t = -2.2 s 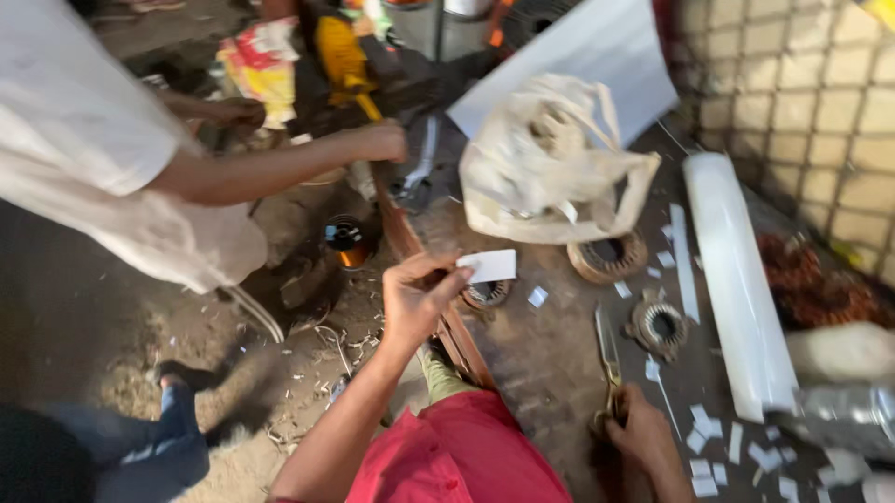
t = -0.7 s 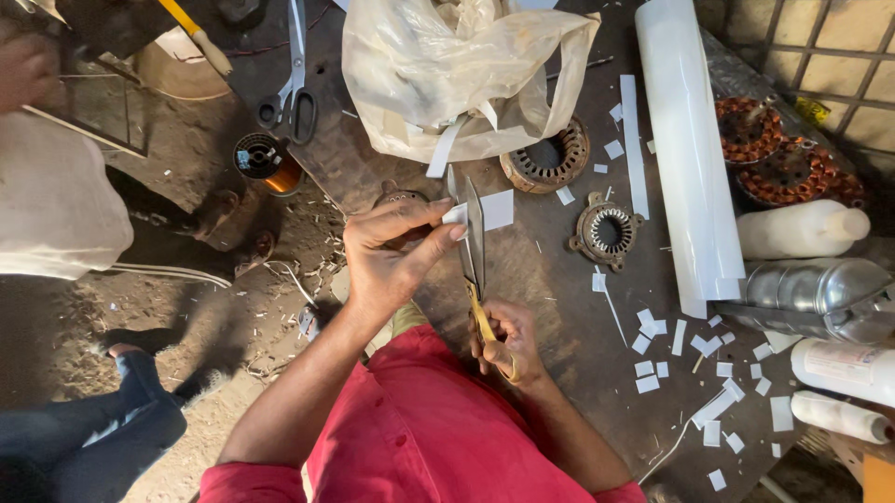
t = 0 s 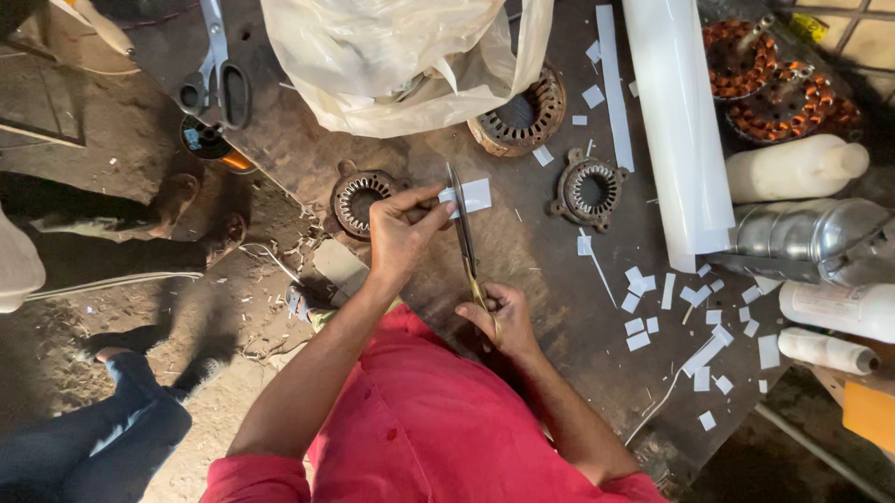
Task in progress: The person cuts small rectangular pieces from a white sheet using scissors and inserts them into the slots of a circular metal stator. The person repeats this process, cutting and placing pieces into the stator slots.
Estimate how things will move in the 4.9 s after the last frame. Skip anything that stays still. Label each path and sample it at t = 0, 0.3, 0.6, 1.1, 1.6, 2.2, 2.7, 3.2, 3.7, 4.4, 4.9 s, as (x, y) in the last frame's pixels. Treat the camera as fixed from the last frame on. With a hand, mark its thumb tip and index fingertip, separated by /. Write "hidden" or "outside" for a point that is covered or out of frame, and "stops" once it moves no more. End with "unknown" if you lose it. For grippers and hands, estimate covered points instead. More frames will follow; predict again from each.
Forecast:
brass-handled scissors: (470, 263) (503, 264) (529, 271) (507, 355) (507, 355) (507, 355) (531, 283) (450, 308) (455, 286) (485, 274) (544, 267)
white paper strip: (468, 197) (495, 174) (495, 174) (485, 178) (460, 219) (454, 237) (445, 229) (424, 211) (436, 204) (481, 209) (496, 206)
left hand: (449, 206)/(445, 188) (446, 202)/(439, 183) (425, 193)/(429, 177) (404, 207)/(406, 190) (442, 228)/(448, 207) (443, 239)/(440, 216) (432, 236)/(428, 212) (420, 220)/(412, 198) (429, 220)/(420, 201) (467, 216)/(463, 198) (438, 199)/(441, 179)
right hand: (460, 308)/(476, 315) (485, 299)/(496, 305) (526, 288)/(533, 278) (483, 182)/(496, 169) (472, 225)/(470, 217) (498, 242)/(496, 211) (537, 304)/(551, 286) (494, 344)/(465, 327) (481, 326)/(460, 311) (474, 314)/(483, 318) (521, 300)/(541, 297)

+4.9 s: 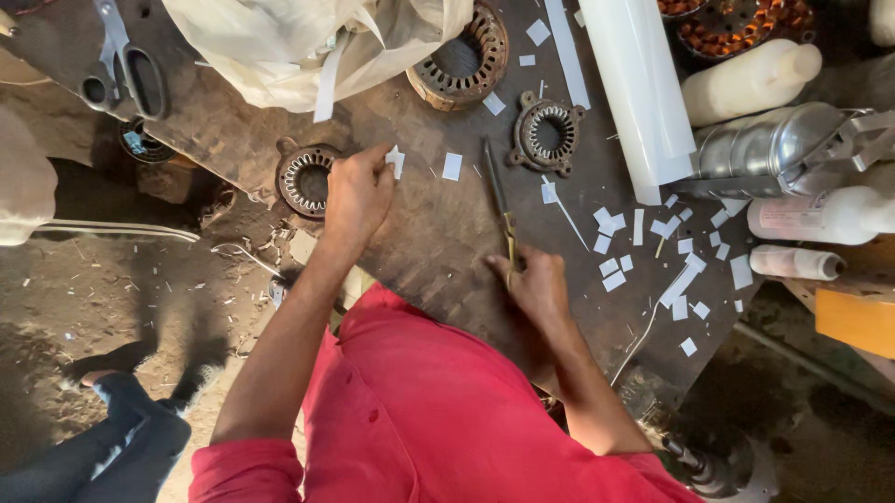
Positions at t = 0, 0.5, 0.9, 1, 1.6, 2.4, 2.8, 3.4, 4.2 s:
brass-handled scissors: (508, 224) (506, 218) (506, 218) (506, 218) (506, 218) hidden hidden (441, 209) (339, 289)
white paper strip: (452, 166) (427, 198) (372, 251) (376, 248) (445, 241) (331, 220) (315, 186) (262, 153) (263, 197)
left hand: (388, 166)/(389, 144) (358, 181)/(358, 162) (352, 263)/(355, 246) (361, 278)/(367, 260) (412, 266)/(416, 243) (330, 248)/(319, 231) (301, 221)/(283, 199) (228, 188)/(203, 158) (224, 242)/(167, 216)
right hand: (490, 260)/(509, 254) (400, 278)/(421, 227) (389, 285)/(380, 268) (390, 280)/(384, 266) (453, 246)/(449, 225) unknown

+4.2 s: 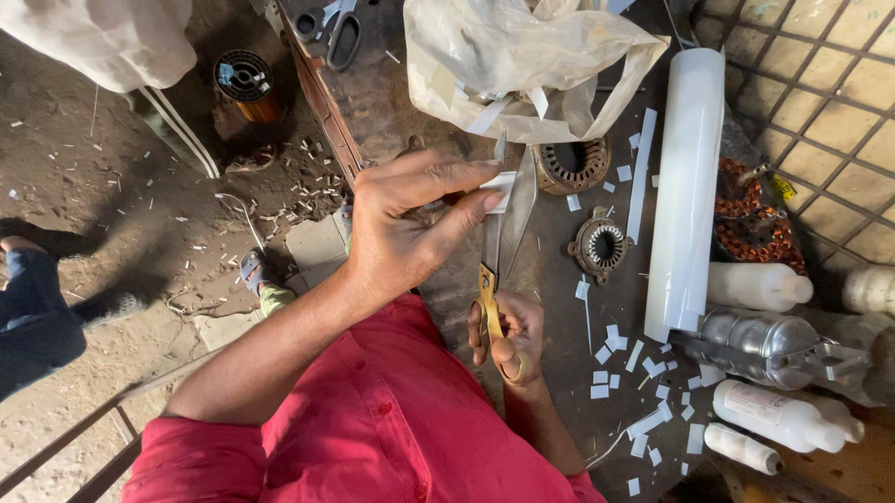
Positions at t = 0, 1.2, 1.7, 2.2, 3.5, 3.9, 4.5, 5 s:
brass-handled scissors: (488, 279) (549, 280) (545, 272) (555, 288) stops
small rusty stator: (425, 206) (425, 206) (425, 206) (425, 206) (446, 200) (443, 210) (435, 223) (428, 225)
white paper strip: (496, 191) (440, 166) hidden hidden hidden hidden hidden hidden
small white paper piece: hidden hidden hidden hidden (530, 243) (528, 245) (477, 247) (454, 245)
left hand: (492, 200)/(492, 164) (437, 162)/(447, 141) (485, 197)/(494, 183) (493, 166)/(507, 154) (464, 223)/(481, 177) (449, 212)/(468, 177) (437, 192)/(450, 185) (422, 215)/(428, 192)
right hand: (507, 353)/(474, 320) (527, 301)/(541, 312) (525, 315)/(543, 316) (498, 225)/(505, 201) (530, 255)/(535, 236) (531, 255)/(539, 247) (478, 258)/(487, 249) (456, 253)/(462, 249)

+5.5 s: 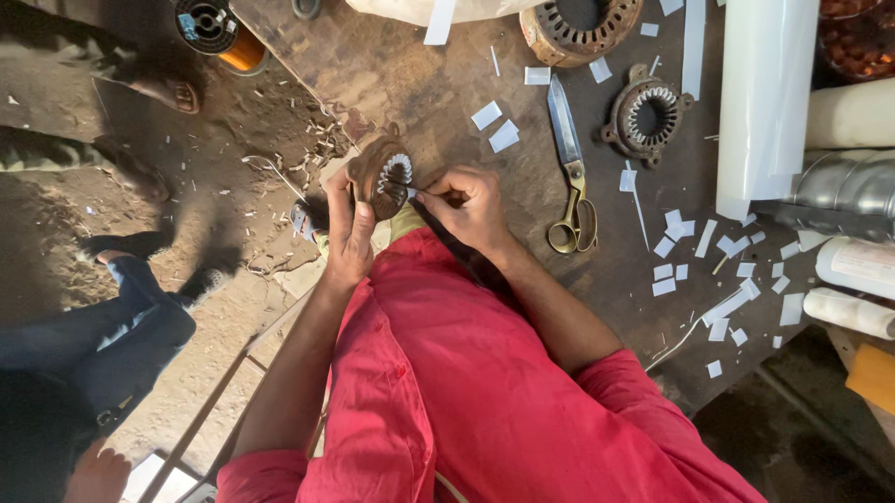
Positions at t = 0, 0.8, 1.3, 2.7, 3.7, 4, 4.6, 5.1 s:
small rusty stator: (385, 177) (382, 201) (383, 211) hidden (303, 176) (362, 164) (367, 169) (366, 170)
small white paper piece: (411, 193) (399, 215) hidden hidden hidden hidden hidden hidden
small white paper piece: (503, 136) (503, 136) (503, 136) hidden (338, 182) (391, 186) stops
left hand: (363, 203)/(358, 162) (365, 232)/(358, 198) (369, 249)/(355, 214) (417, 161)/(407, 125) (279, 183)/(262, 153) (334, 171)/(329, 133) (344, 178)/(333, 142) (346, 180)/(333, 143)
right hand: (417, 194)/(425, 194) (413, 223)/(409, 214) (427, 210)/(432, 195) (447, 125)/(455, 118) (359, 180)/(366, 176) (406, 186)/(406, 181) (394, 183)/(401, 183) (399, 195)/(396, 187)

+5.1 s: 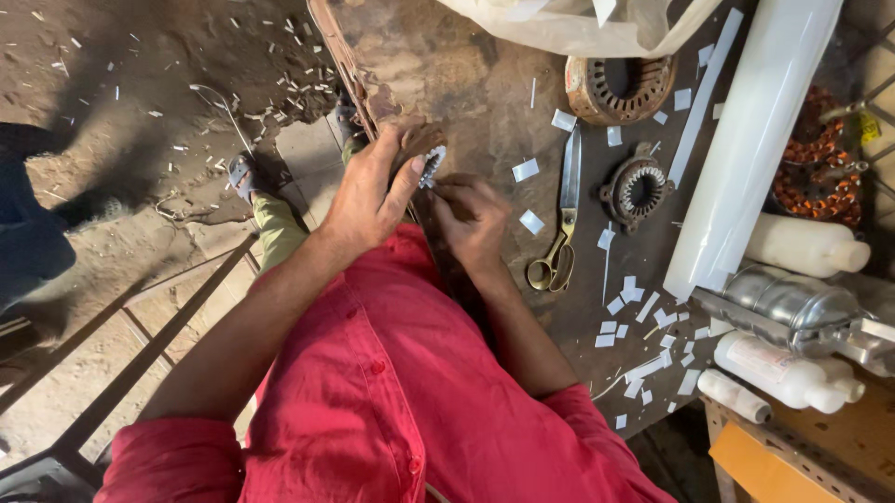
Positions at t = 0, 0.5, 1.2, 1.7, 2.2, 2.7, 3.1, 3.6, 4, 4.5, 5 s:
small rusty stator: (424, 159) (425, 165) (480, 147) (464, 128) (465, 127) (458, 126) (458, 130) (464, 127) stops
small white paper piece: (526, 170) (526, 170) (547, 176) (494, 157) (472, 149) (467, 148) (464, 148) (463, 147) (463, 146) hidden hidden
left hand: (416, 161)/(416, 121) (415, 164)/(419, 126) (459, 160)/(471, 107) (454, 114)/(459, 85) (454, 117)/(460, 86) (447, 117)/(449, 87) (449, 119)/(448, 93) (454, 119)/(454, 91) (455, 119)/(453, 91) (454, 119)/(450, 95) (453, 137)/(454, 95)
right hand: (437, 195)/(440, 187) (432, 192)/(453, 173) (546, 187)/(549, 173) (481, 173)/(492, 161) (468, 157)/(476, 160) (461, 148)/(465, 158) (465, 158)/(471, 162) (459, 154)/(468, 162) (459, 163)/(466, 156) (457, 154)/(479, 134) (543, 208)/(552, 195)

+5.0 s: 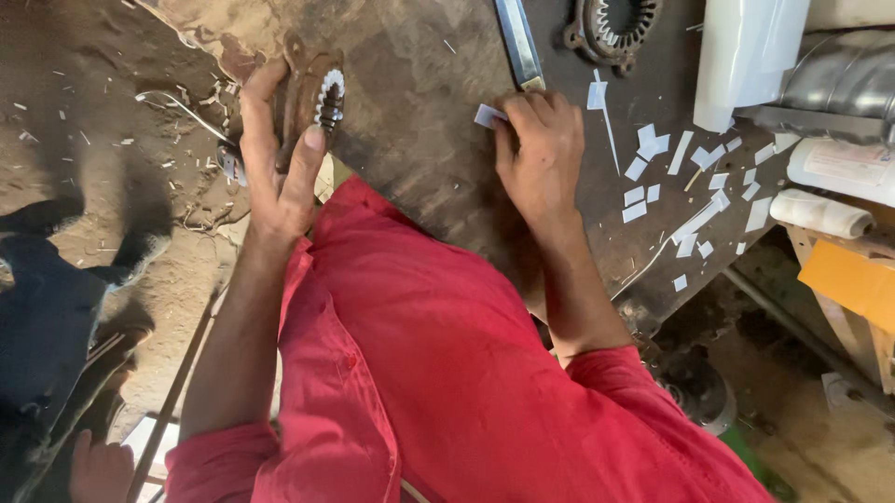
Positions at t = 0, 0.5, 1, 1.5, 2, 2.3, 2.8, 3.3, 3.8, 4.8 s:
small rusty stator: (320, 101) (326, 88) (306, 83) (309, 102) (318, 113) (313, 109) (303, 90) (300, 110) (298, 119) (294, 116)
small white paper piece: (489, 117) (428, 114) (338, 107) (359, 113) (361, 113) (357, 113) (345, 105) (344, 113) (361, 115) (361, 126)
left hand: (309, 131)/(281, 70) (302, 76)/(292, 32) (286, 80)/(276, 36) (337, 118)/(277, 50) (342, 123)/(289, 64) (334, 118)/(285, 55) (327, 114)/(282, 40) (317, 126)/(278, 51) (312, 124)/(284, 64) (297, 105)/(275, 66)
right hand: (490, 125)/(490, 107) (456, 129)/(454, 112) (347, 119)/(352, 110) (365, 127)/(365, 108) (374, 114)/(373, 107) (370, 115)/(360, 96) (352, 126)/(354, 107) (342, 143)/(340, 123) (350, 131)/(359, 127) (345, 152)/(350, 141)

